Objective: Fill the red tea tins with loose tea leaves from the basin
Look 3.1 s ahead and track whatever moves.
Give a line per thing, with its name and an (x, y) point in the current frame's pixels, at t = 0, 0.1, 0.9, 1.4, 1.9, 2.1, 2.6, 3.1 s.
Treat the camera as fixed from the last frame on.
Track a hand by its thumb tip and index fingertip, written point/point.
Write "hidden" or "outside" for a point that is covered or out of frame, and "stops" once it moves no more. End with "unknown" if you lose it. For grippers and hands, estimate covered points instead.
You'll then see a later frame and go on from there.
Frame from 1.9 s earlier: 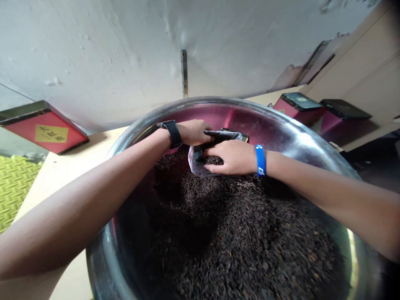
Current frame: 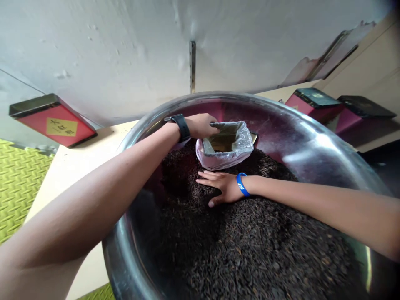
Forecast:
handful of dark tea leaves: hidden hidden (212, 211) (228, 146) stops
right hand: (211, 208)/(197, 180) (212, 211)/(196, 182) (207, 227)/(197, 213) (219, 152)/(214, 142) stops

